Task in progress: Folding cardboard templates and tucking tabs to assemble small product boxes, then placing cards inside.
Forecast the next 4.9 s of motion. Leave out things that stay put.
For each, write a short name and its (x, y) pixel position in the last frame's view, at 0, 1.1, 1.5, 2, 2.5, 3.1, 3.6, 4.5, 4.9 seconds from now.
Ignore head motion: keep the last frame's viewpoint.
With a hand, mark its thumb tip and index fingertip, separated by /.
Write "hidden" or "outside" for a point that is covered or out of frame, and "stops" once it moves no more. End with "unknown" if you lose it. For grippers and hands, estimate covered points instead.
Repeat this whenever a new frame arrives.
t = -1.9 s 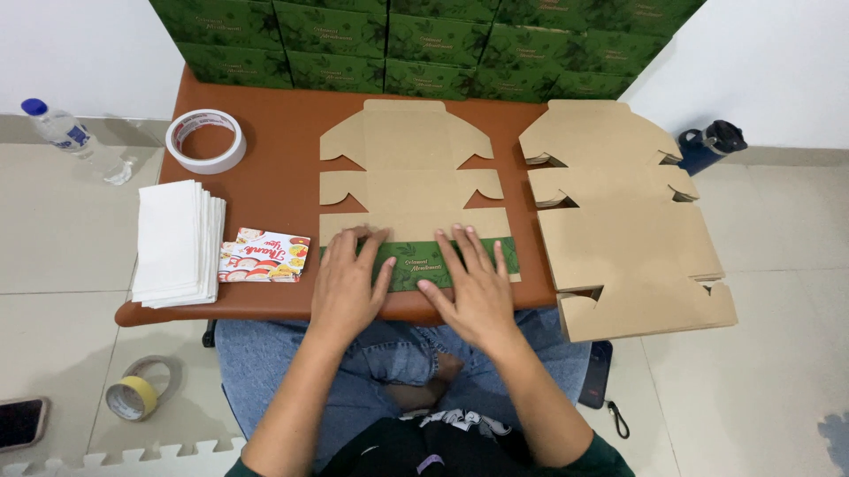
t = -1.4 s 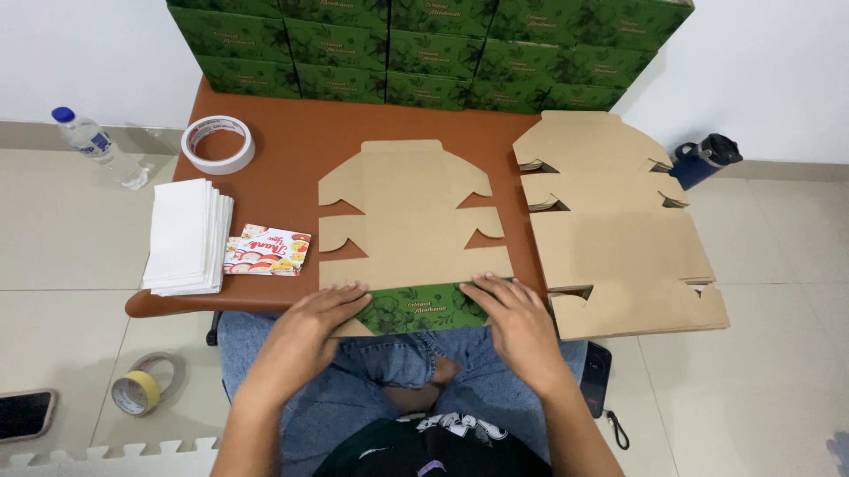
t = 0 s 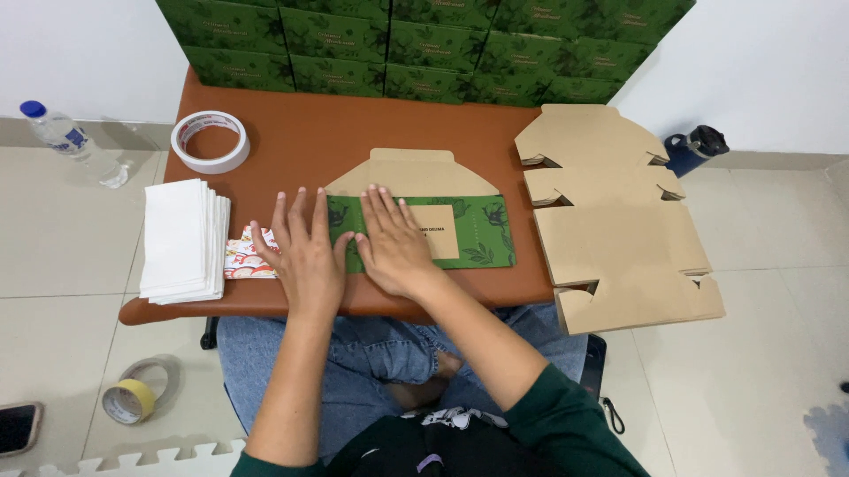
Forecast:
green and brown cardboard box template: (417, 215) (412, 224) (418, 198) (420, 201) (409, 195) (408, 201) (406, 196) (404, 200) (414, 201)
left hand: (352, 236)/(321, 193) (342, 224)/(337, 180) (341, 208)/(323, 158) (323, 207)/(323, 204) (327, 176)/(321, 176) (392, 193)/(386, 167) (391, 152)/(380, 128) (366, 156)/(372, 134) (359, 151)/(350, 111)
right hand: (360, 232)/(368, 195) (465, 213)/(481, 184) (484, 199)/(492, 167) (502, 215)/(489, 205) (465, 190)/(479, 171) (419, 201)/(422, 174) (432, 161)/(438, 137) (404, 181)/(404, 153) (369, 184)/(364, 150)

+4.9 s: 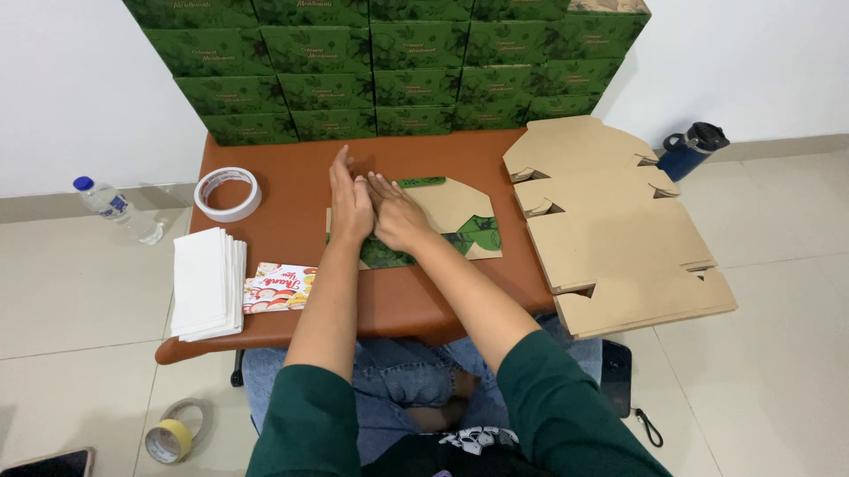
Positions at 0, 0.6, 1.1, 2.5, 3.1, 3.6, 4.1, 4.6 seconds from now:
left hand: (358, 183)/(347, 148) (400, 200)/(395, 167) (402, 199)/(399, 175) (383, 208)/(377, 179) (405, 201)/(387, 175) (402, 187)/(387, 164) (381, 167)/(382, 162) (364, 142)/(366, 141)
right hand: (371, 212)/(363, 182) (447, 209)/(482, 194) (451, 208)/(460, 165) (419, 178)/(429, 157) (421, 178)/(428, 157) (414, 246)/(426, 214) (418, 283)/(420, 244) (434, 328)/(437, 282)

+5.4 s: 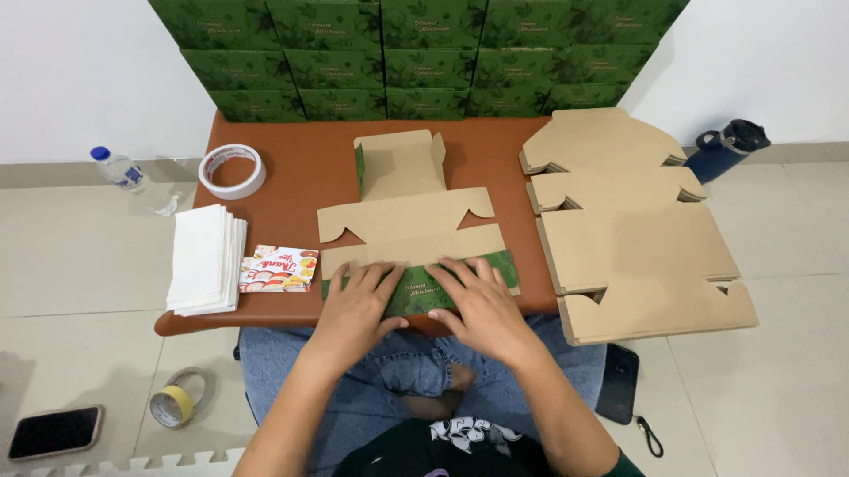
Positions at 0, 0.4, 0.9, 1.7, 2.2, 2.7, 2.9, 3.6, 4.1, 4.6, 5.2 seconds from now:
green and brown cardboard box template: (410, 228) (413, 211) (417, 222) (414, 222) (419, 219) (418, 223) (421, 223) (424, 226) (424, 224) (422, 222) (418, 219)
left hand: (402, 320)/(401, 269) (394, 279)/(401, 243) (403, 307)/(410, 295) (438, 325)/(439, 281) (439, 314)/(428, 285) (371, 337)/(384, 301) (369, 306)/(369, 281) (440, 323)/(416, 272) (459, 322)/(471, 277) (451, 319)/(462, 276) (444, 316)/(453, 277)
right hand: (431, 313)/(427, 271) (442, 266)/(440, 244) (472, 308)/(455, 296) (497, 305)/(500, 287) (468, 308)/(472, 267) (441, 316)/(446, 262) (444, 316)/(447, 266) (441, 327)/(451, 274) (467, 321)/(469, 285) (482, 296)/(509, 255) (453, 256)/(461, 222)

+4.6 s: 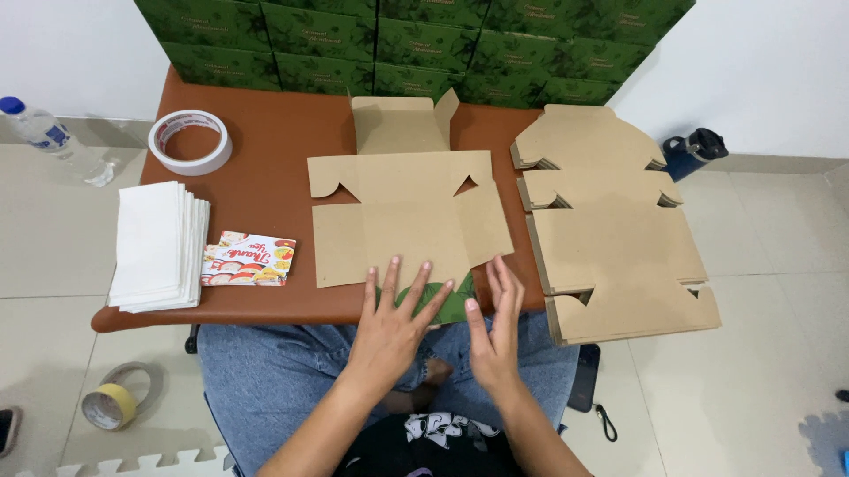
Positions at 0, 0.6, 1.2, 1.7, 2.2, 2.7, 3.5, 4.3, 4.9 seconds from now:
green and brown cardboard box template: (409, 219) (403, 214) (405, 220) (411, 242) (413, 244) (414, 239) stops
left hand: (434, 322)/(449, 279) (427, 320)/(438, 279) (366, 348)/(327, 326) (333, 341)/(313, 311) (342, 334)/(334, 294) (425, 317)/(390, 265) (453, 276)/(442, 230) (408, 240)/(407, 211) (333, 172)/(333, 152)
right hand: (470, 302)/(499, 259) (439, 256)/(448, 219) (413, 266)/(433, 220) (421, 292)/(440, 244) (420, 291)/(439, 245) (430, 289)/(435, 246) (458, 240)/(474, 196) (428, 216)/(443, 189) (428, 219)/(442, 193)

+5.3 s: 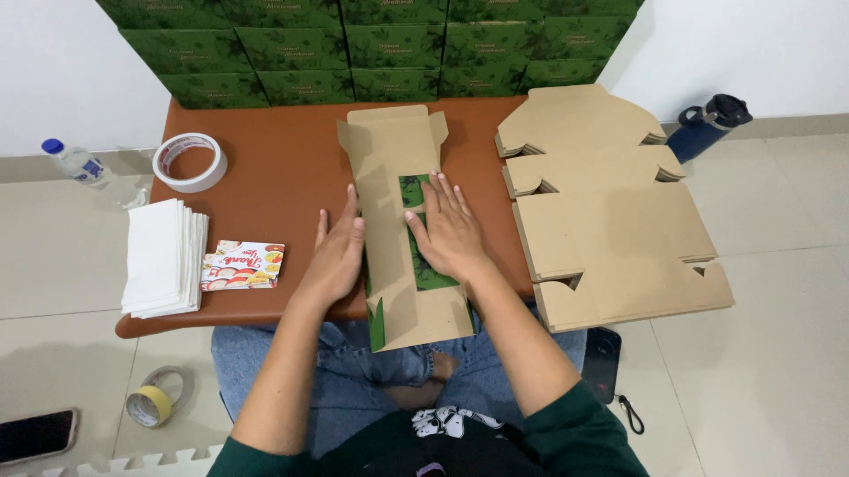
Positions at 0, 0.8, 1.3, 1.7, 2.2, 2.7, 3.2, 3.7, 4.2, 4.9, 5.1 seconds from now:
green and brown cardboard box template: (405, 228) (407, 231) (405, 233) (408, 234) (404, 227) (399, 223) (398, 217) (398, 211) (400, 217) (383, 205) (384, 205)
left hand: (357, 211)/(351, 186) (392, 201)/(375, 170) (423, 252)/(414, 251) (452, 243)/(444, 248) (442, 232)/(441, 244) (444, 231)/(444, 244) (447, 225)/(448, 244) (315, 239)/(353, 226) (343, 243)/(345, 243) (389, 245)/(387, 246) (391, 247)/(387, 248)
right hand: (407, 213)/(424, 187) (434, 201)/(430, 178) (464, 348)/(493, 301) (481, 319)/(486, 320) (485, 284)/(484, 283) (469, 264)/(469, 264) (465, 250)/(467, 250) (368, 310)/(391, 283) (396, 320)/(386, 316) (413, 283)/(411, 281) (412, 281)/(408, 275)

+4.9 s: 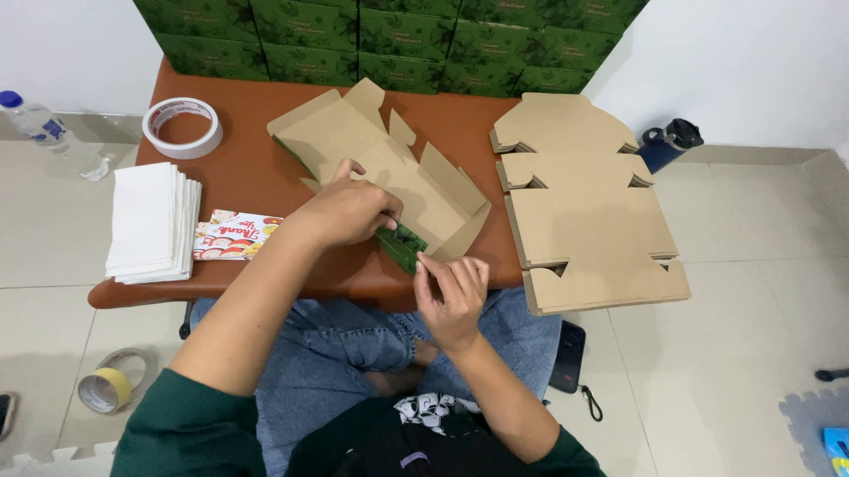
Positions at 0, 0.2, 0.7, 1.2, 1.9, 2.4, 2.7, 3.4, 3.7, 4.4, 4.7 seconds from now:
green and brown cardboard box template: (391, 182) (393, 182) (384, 179) (387, 184) (400, 184) (413, 178) (412, 177) (407, 183) (405, 182) (403, 179) (416, 187)
left hand: (391, 224)/(388, 225) (393, 226)/(389, 227) (396, 225)/(394, 228) (432, 255)/(433, 245) (367, 222)/(361, 222) (402, 214)/(396, 213) (413, 226)/(405, 227) (414, 238)/(413, 239) (403, 224)/(399, 220) (411, 240)/(400, 230) (407, 268)/(394, 246)
right hand: (420, 258)/(419, 256) (419, 256)/(416, 249) (406, 248)/(401, 244) (496, 223)/(480, 199) (442, 250)/(447, 250) (445, 246)/(448, 245) (441, 246)/(444, 245) (440, 249)/(442, 248) (437, 251)/(440, 251) (459, 241)/(458, 238) (460, 246)/(452, 240)

